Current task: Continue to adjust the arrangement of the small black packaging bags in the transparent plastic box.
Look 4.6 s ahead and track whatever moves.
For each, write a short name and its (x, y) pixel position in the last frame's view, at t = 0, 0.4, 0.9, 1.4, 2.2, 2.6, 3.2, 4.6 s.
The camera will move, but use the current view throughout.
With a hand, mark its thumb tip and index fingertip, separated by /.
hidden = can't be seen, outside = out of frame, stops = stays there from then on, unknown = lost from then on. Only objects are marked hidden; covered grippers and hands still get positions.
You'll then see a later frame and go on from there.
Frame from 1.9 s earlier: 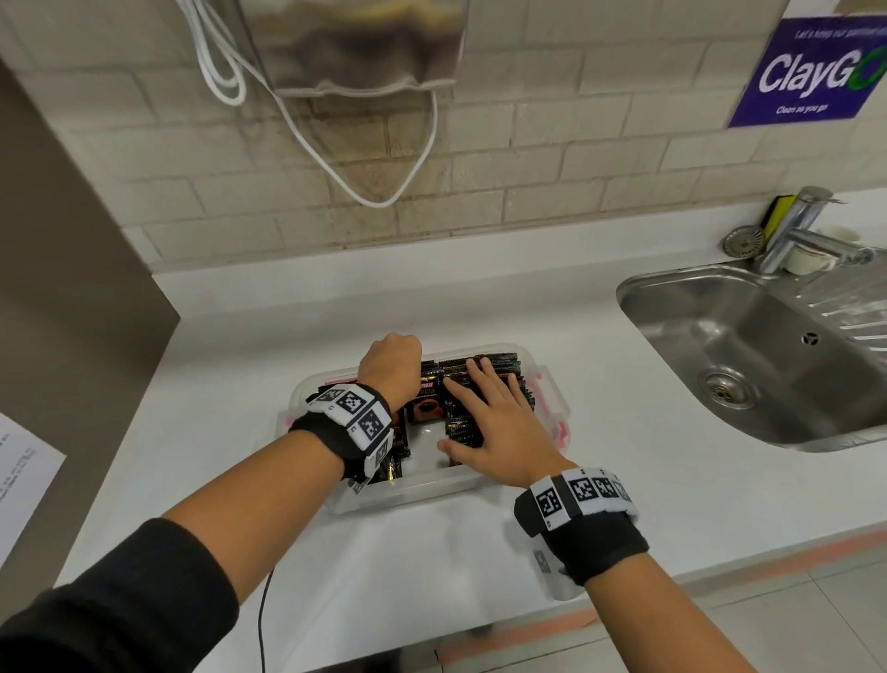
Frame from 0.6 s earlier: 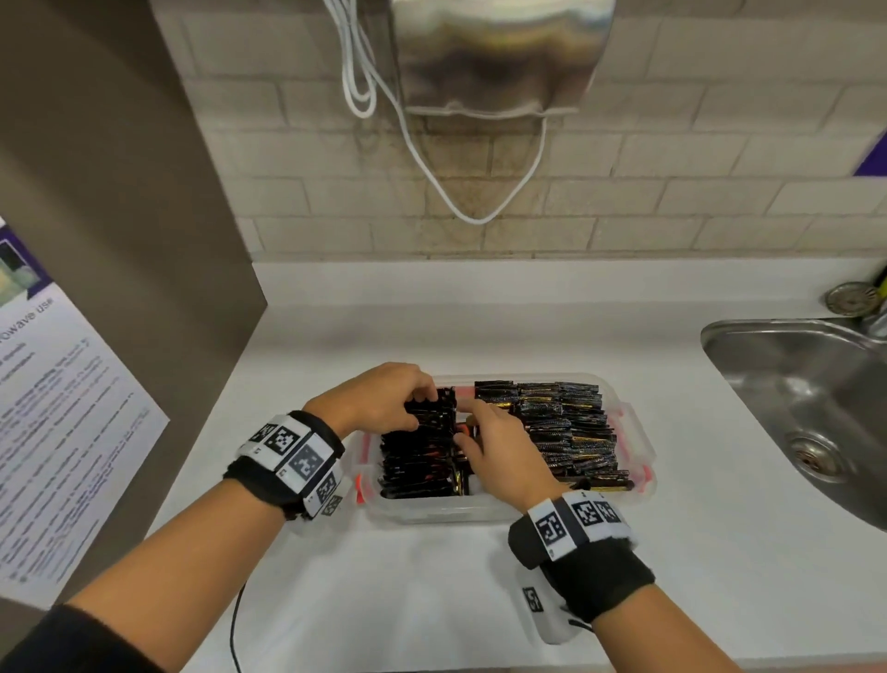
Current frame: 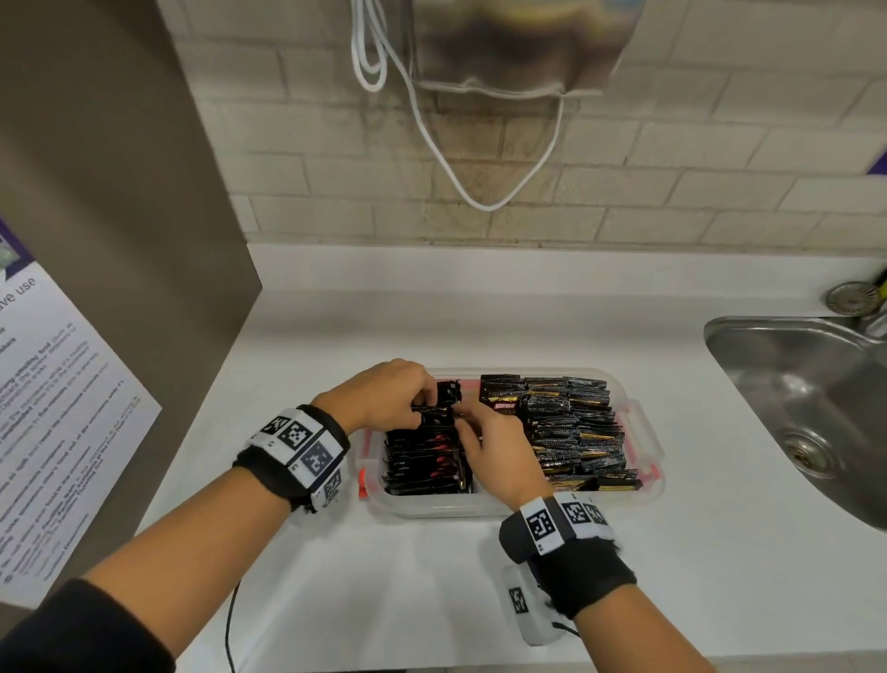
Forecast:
small bunch of black coffee sachets: (439, 405) (440, 409) (445, 377) (523, 389) (593, 398) (611, 403) (607, 407) (625, 412)
black coffee sachet: hidden hidden hidden hidden (534, 389) (513, 415) stops
left hand: (417, 415)/(432, 406) (419, 411)/(427, 408) (438, 382)/(437, 364) (516, 399)/(503, 383) (515, 382)/(524, 354) (496, 396)/(507, 390) (495, 410)/(492, 388) (495, 398)/(498, 388)
right hand: (460, 418)/(452, 403) (464, 417)/(452, 400) (487, 398)/(467, 388) (518, 382)/(513, 364) (590, 391)/(586, 377) (606, 396)/(605, 384) (601, 399)/(603, 387) (620, 403)/(618, 391)

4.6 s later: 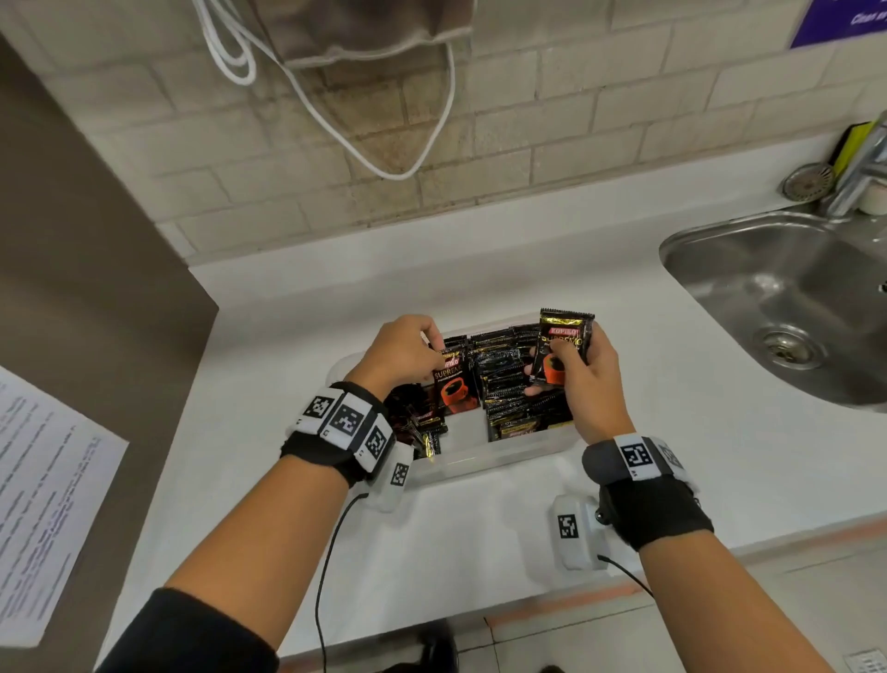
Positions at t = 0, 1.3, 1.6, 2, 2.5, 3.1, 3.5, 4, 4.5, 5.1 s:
small bunch of black coffee sachets: (561, 347) (548, 352) (554, 350) (542, 352) (460, 374) (459, 387) hidden hidden hidden hidden
black coffee sachet: hidden (517, 348) (489, 340) (456, 382) hidden hidden hidden hidden hidden hidden
left hand: (441, 362)/(441, 352) (515, 322)/(524, 313) (467, 316)/(471, 308) (441, 361)/(443, 357) (433, 357)/(446, 359) (438, 367)/(446, 355) (441, 335)/(421, 335) (442, 310)/(441, 335) (381, 391)/(398, 379) (377, 422)/(391, 406)
right hand: (555, 340)/(550, 328) (541, 346)/(534, 327) (552, 347)/(539, 331) (542, 351)/(545, 325) (467, 372)/(470, 356) (465, 384)/(463, 357) (463, 388)/(463, 348) (467, 383)/(464, 349) (414, 415)/(402, 390) (410, 412)/(404, 404)

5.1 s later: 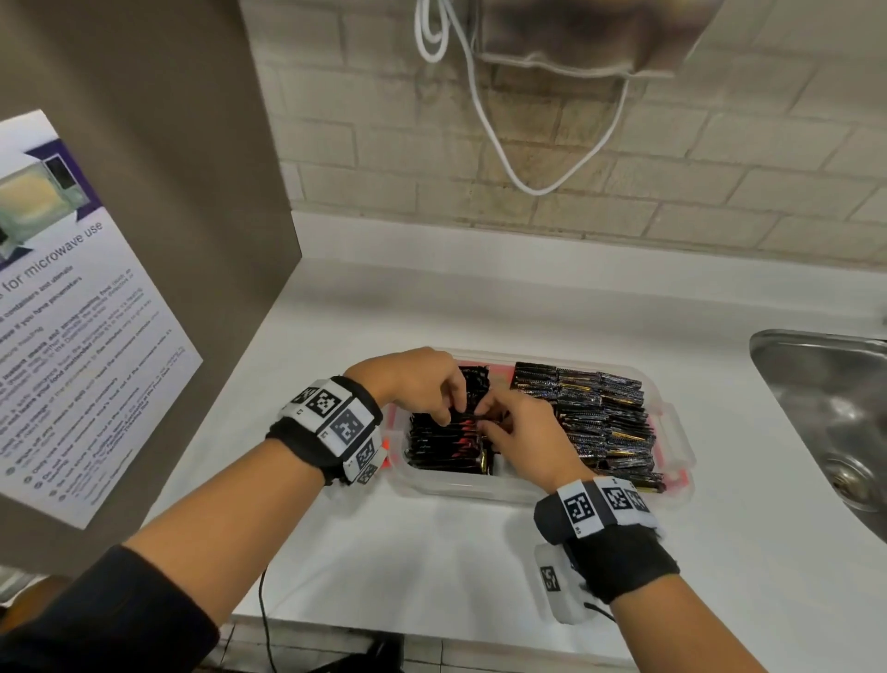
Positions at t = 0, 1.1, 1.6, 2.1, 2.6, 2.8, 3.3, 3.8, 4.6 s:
thick stack of black coffee sachets: (464, 402) (474, 401) (479, 381) (514, 353) (505, 342) (501, 348) (515, 353) (547, 369) (550, 354)
left hand: (447, 423)/(463, 412) (468, 426)/(475, 411) (482, 403)/(483, 370) (523, 394)/(525, 351) (526, 333)/(541, 323) (521, 341)/(531, 330) (534, 350)/(535, 339) (579, 391)/(574, 377) (564, 380)/(584, 368)
right hand: (480, 424)/(477, 414) (498, 399)/(497, 394) (517, 390)/(519, 386) (540, 380)/(539, 379) (522, 386)/(510, 378) (518, 393)/(514, 388) (529, 392)/(542, 355) (578, 379)/(574, 348) (596, 386)/(592, 374)

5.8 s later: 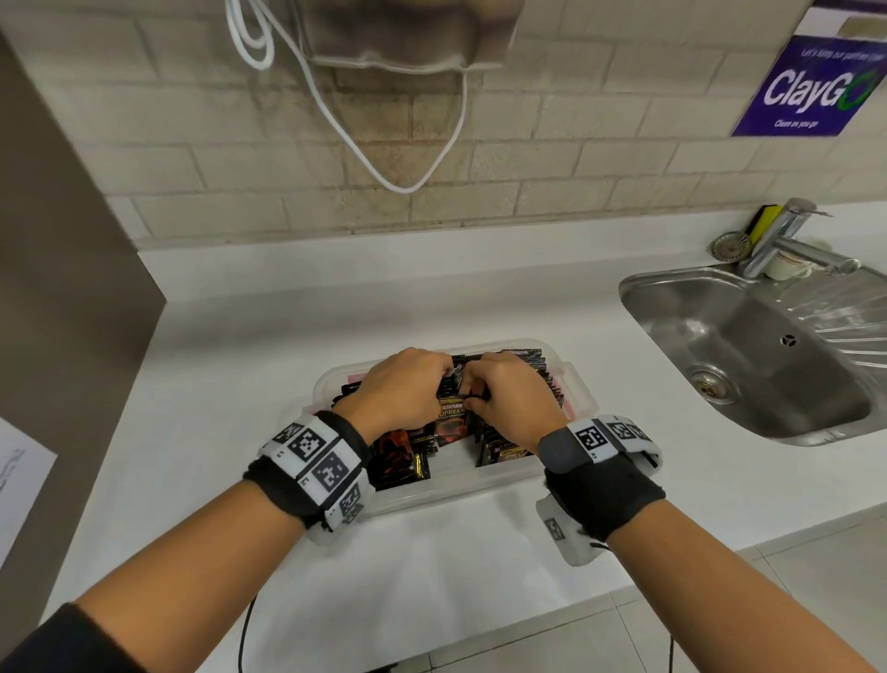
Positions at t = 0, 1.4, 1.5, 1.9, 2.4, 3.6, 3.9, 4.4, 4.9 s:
thick stack of black coffee sachets: (449, 380) (472, 350) (474, 351) (479, 349) (466, 342) (449, 361) (439, 352) (442, 351) (456, 344)
left hand: (431, 396)/(445, 385) (510, 365)/(499, 360) (514, 363)/(502, 361) (510, 361)/(504, 355) (502, 370)/(496, 359) (463, 389)/(467, 372) (453, 378)/(457, 363) (448, 376)/(456, 365) (482, 372)/(465, 362)
right hand: (468, 401)/(465, 394) (481, 380)/(496, 335) (485, 382)/(498, 338) (503, 385)/(510, 368) (515, 390)/(517, 389) (479, 397)/(480, 386) (476, 406)/(478, 402) (475, 405)/(472, 390) (481, 364)/(480, 346)

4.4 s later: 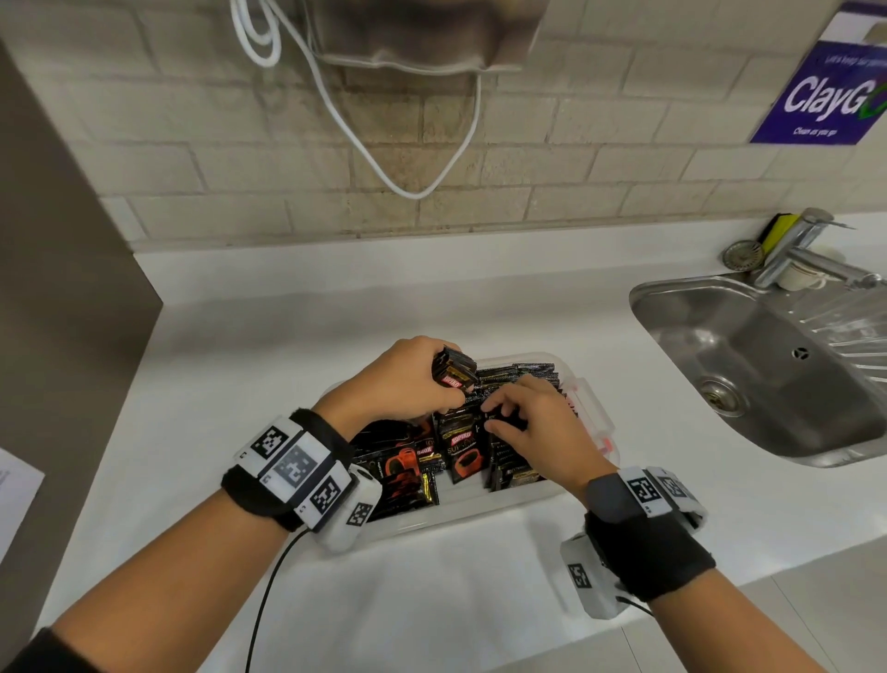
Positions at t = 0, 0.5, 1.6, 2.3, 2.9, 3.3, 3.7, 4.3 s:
thick stack of black coffee sachets: (455, 370) (470, 364) (426, 346) (438, 356) (458, 362) (435, 358) (408, 353) (415, 361)
left hand: (461, 397)/(470, 386) (497, 394)/(479, 383) (436, 366)/(461, 355) (451, 377)/(450, 363) (483, 383)/(475, 370) (459, 377)/(460, 368) (420, 367)/(436, 358) (430, 370)/(441, 358)
right hand: (487, 425)/(483, 409) (497, 386)/(496, 366) (487, 419)/(483, 413) (487, 417)/(478, 397) (498, 370)/(496, 354) (495, 377)/(494, 359) (487, 418)/(482, 403) (482, 436)/(472, 410)

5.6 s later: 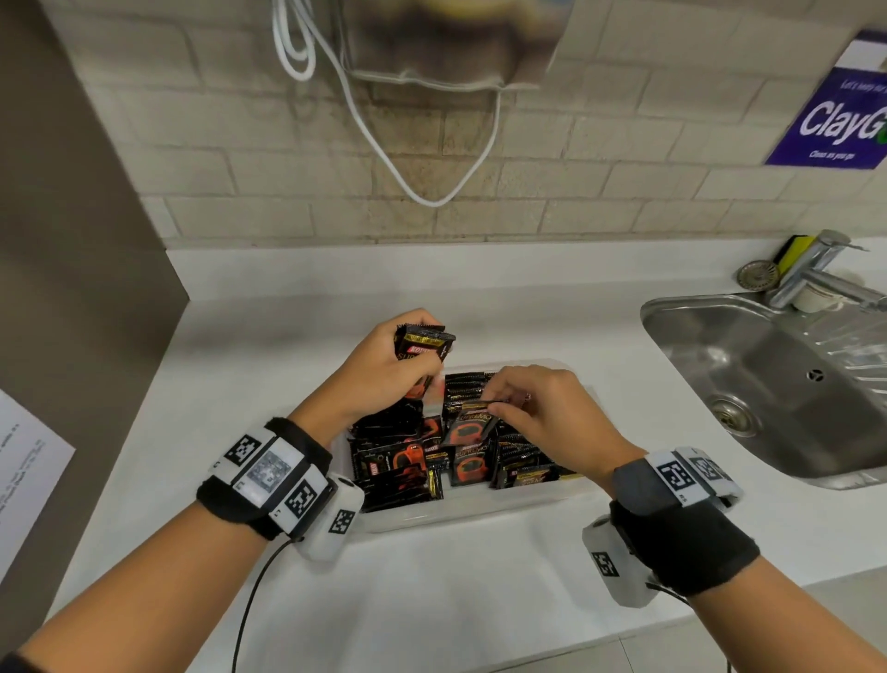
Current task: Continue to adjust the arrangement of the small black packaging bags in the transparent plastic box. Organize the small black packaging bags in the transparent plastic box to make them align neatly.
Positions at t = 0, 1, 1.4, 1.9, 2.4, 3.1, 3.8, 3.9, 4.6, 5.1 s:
thick stack of black coffee sachets: (423, 348) (443, 372) (460, 387) (450, 387) (452, 403) (448, 393) (478, 460) (478, 462) (472, 468) (472, 465)
left hand: (434, 364)/(441, 354) (469, 389)/(454, 374) (490, 416)/(471, 400) (470, 410)/(474, 401) (466, 426)/(473, 419) (463, 403)/(466, 393) (481, 441)/(481, 430) (477, 450)/(475, 437) (420, 418)/(434, 408) (406, 452)/(422, 439)
right hand: (490, 408)/(483, 401) (482, 426)/(473, 390) (486, 403)/(483, 381) (490, 424)/(488, 410) (483, 431)/(484, 431) (489, 446)/(489, 439) (490, 442)/(488, 424) (492, 446)/(494, 436) (474, 462)/(472, 441) (484, 456)/(476, 445)

